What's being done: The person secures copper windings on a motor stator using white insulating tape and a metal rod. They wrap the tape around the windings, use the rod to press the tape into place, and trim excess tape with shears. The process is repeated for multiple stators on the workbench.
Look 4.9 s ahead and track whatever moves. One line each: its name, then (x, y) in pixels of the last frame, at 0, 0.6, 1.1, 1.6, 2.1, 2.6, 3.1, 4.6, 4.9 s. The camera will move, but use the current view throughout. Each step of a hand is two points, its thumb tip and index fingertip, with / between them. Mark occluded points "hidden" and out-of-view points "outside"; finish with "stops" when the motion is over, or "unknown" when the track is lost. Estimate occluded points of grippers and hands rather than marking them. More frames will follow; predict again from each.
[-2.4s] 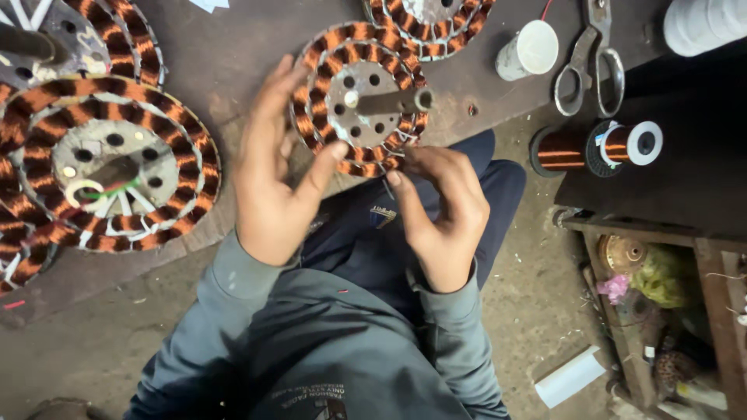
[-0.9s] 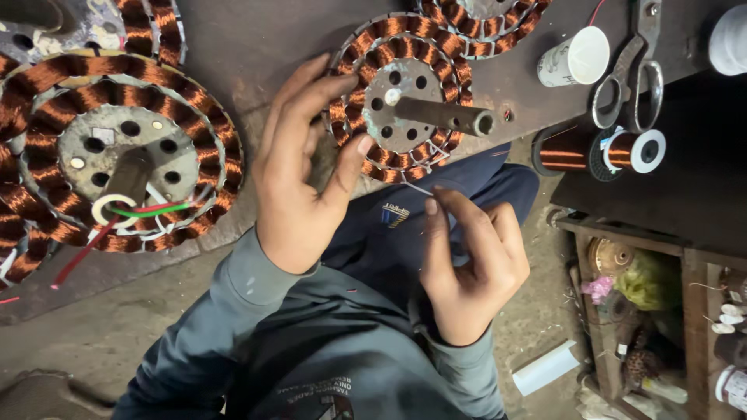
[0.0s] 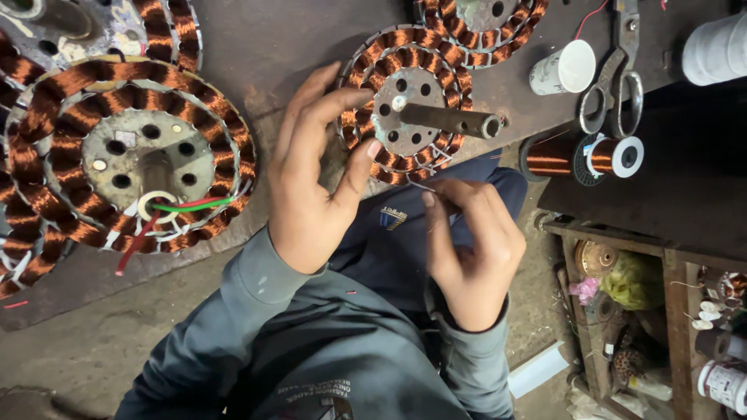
copper-wound stator with shaft: (405, 106) (404, 100) (405, 99) (404, 94) (409, 91) (418, 97) (425, 104) (430, 70) (430, 70)
left hand: (369, 142)/(354, 100) (369, 135)/(352, 97) (371, 135)/(354, 98) (368, 132)/(358, 90) (374, 131)/(362, 92) (381, 138)/(366, 98) (386, 142)/(364, 95) (435, 234)/(449, 199) (446, 212)/(451, 191)
right hand: (433, 194)/(440, 188) (426, 185)/(430, 170) (429, 184)/(430, 174) (430, 181)/(439, 175) (424, 186)/(423, 168) (426, 193)/(431, 173) (425, 192)/(440, 185) (468, 224)/(482, 222) (482, 192)/(491, 191)

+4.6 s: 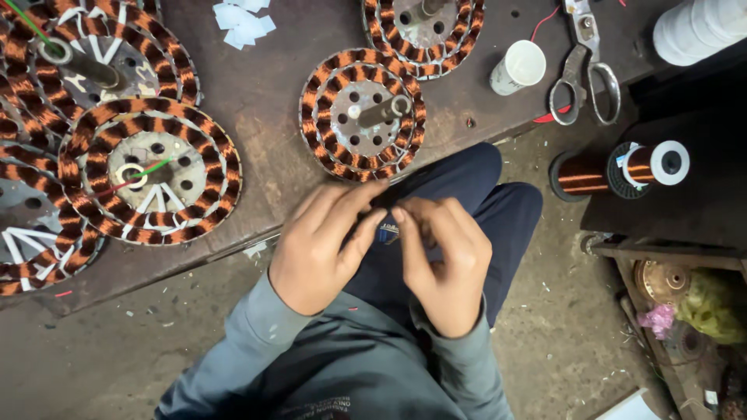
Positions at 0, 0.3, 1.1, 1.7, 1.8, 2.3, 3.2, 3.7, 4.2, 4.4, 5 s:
left hand: (375, 221)/(375, 191) (389, 209)/(388, 192) (382, 196)/(385, 188) (385, 210)/(386, 191) (384, 209)/(387, 191) (389, 200)/(373, 170) (419, 203)/(417, 148) (420, 206)/(421, 149) (418, 207)/(417, 154) (417, 206)/(416, 155) (410, 200)/(404, 134)
right hand: (401, 212)/(409, 208) (413, 191)/(419, 189) (393, 205)/(400, 205) (401, 193)/(407, 190) (401, 195)/(402, 192) (442, 175)/(454, 156) (423, 159)/(434, 154) (425, 160)/(433, 155) (434, 145)/(445, 144) (433, 151)/(434, 144) (454, 161)/(452, 140)

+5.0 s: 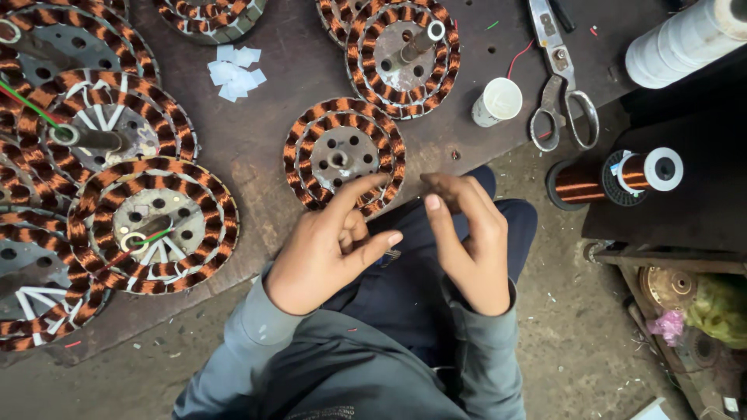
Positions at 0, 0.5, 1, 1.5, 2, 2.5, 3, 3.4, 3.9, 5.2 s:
left hand: (392, 241)/(381, 175) (376, 239)/(369, 189) (369, 206)/(371, 191) (367, 215)/(370, 194) (364, 211)/(368, 194) (365, 215)/(368, 204) (366, 219)/(374, 211) (360, 217)/(376, 208) (367, 229)/(375, 219) (344, 214)/(353, 215)
right hand: (432, 200)/(429, 179) (424, 226)/(422, 208) (403, 218)/(408, 216) (380, 233)/(391, 228) (403, 211)/(407, 209) (409, 224)/(422, 200) (403, 215)/(411, 209) (396, 224)/(401, 208) (394, 224)/(402, 216) (405, 206)/(421, 167)

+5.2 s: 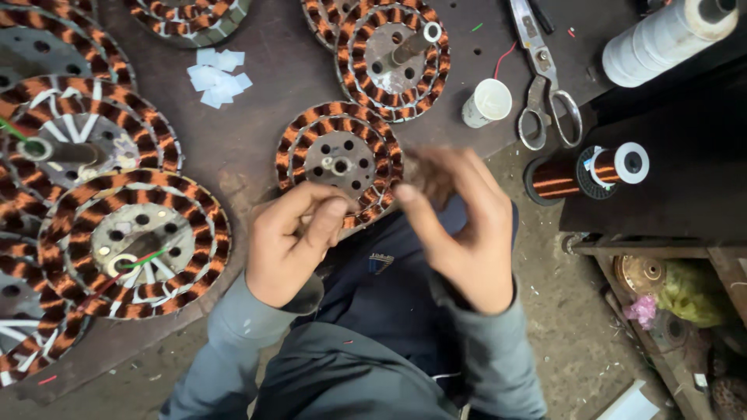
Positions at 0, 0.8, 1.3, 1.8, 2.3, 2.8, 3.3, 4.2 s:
copper-wound stator with shaft: (338, 162) (491, 112) (511, 49) outside outside stops
copper-wound stator with shaft: (392, 61) (392, 61) (392, 61) (392, 61) (392, 59) (368, 142) (367, 145) (352, 175)
left hand: (337, 206)/(345, 207) (233, 187)/(256, 191) (275, 186)/(286, 182) (270, 190)/(283, 189) (303, 191)/(305, 187) (366, 180)/(318, 110) (358, 163)/(349, 147) (355, 188)/(344, 172)
right hand: (400, 193)/(414, 153) (567, 6)/(568, 27) unknown

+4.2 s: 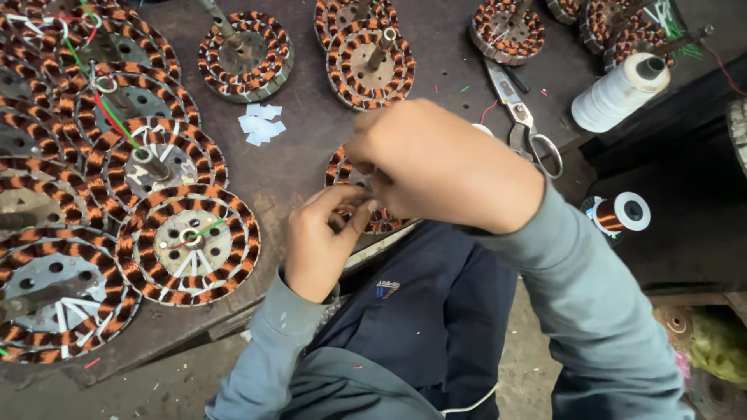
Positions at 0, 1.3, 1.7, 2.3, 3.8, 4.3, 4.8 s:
copper-wound stator with shaft: (369, 192) (394, 186) (370, 189) stops
large metal shears: (522, 117) (522, 117) (522, 117) (526, 115) (584, 219) (550, 319) (463, 363)
left hand: (371, 204)/(363, 193) (422, 191)/(427, 168) (402, 147)/(408, 136) (431, 64)/(431, 56) (435, 48)/(417, 47) (323, 363)/(319, 354) (347, 285)/(335, 261)
right hand: (376, 180)/(359, 167) (539, 84)/(503, 123) (695, 69)/(690, 52) (525, 157)/(542, 148) (573, 290)/(630, 274) (534, 362)/(535, 373) (473, 409)/(499, 391)

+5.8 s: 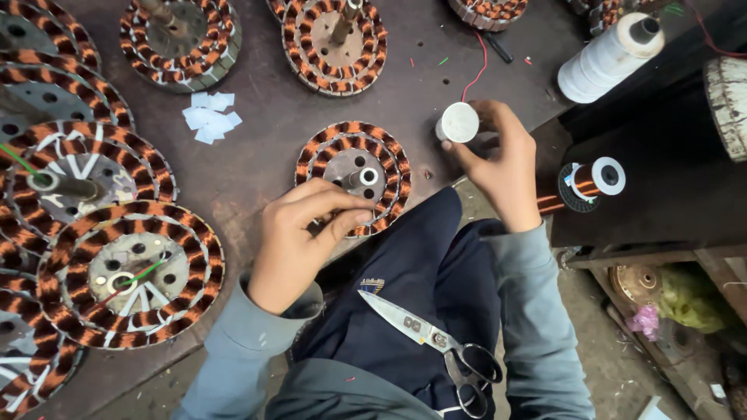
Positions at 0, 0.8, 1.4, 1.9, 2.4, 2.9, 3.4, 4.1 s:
thin white insulating sleeve: hidden hidden hidden (426, 293) (457, 296) (482, 298) (468, 301) (445, 299)
left hand: (368, 218)/(366, 202) (378, 224)/(366, 209) (376, 248)/(370, 235) (385, 297)/(381, 277) (389, 304)/(383, 284) stops
right hand: (448, 143)/(472, 107) (455, 116)/(462, 108) (515, 115)/(520, 128) (429, 292)/(443, 281) (457, 299)/(467, 294) (488, 307)/(485, 298) (474, 306)/(477, 299) (448, 303)/(459, 298)

